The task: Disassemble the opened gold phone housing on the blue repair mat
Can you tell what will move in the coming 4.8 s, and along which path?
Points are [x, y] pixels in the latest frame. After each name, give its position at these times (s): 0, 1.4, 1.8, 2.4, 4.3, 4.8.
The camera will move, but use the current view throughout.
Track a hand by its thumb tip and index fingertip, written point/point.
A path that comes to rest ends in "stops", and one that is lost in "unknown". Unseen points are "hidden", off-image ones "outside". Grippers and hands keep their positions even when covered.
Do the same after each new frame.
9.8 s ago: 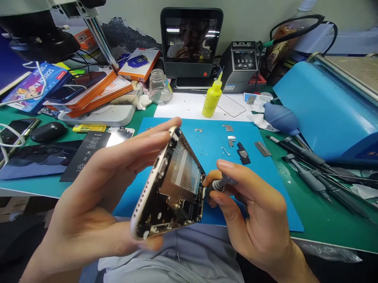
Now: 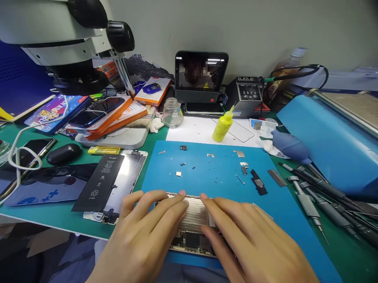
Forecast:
opened gold phone housing: [190, 226] [178, 221] [177, 223] [188, 226] hidden [195, 221]
left hand: [174, 215]/[188, 204] [176, 237]/[170, 189] [181, 238]/[173, 190] [179, 240]/[181, 203] unknown

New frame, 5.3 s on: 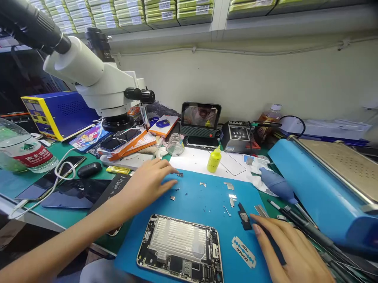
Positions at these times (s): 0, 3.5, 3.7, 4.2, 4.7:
small black phone component: [180, 175] outside outside [223, 279] [230, 273]
left hand: [176, 182]/[174, 173] outside/[206, 269] [203, 282]/outside [215, 258]/[200, 273] [187, 246]/[199, 247]
right hand: [260, 233]/[249, 216] [211, 275]/[204, 254] [206, 279]/[202, 265] unknown

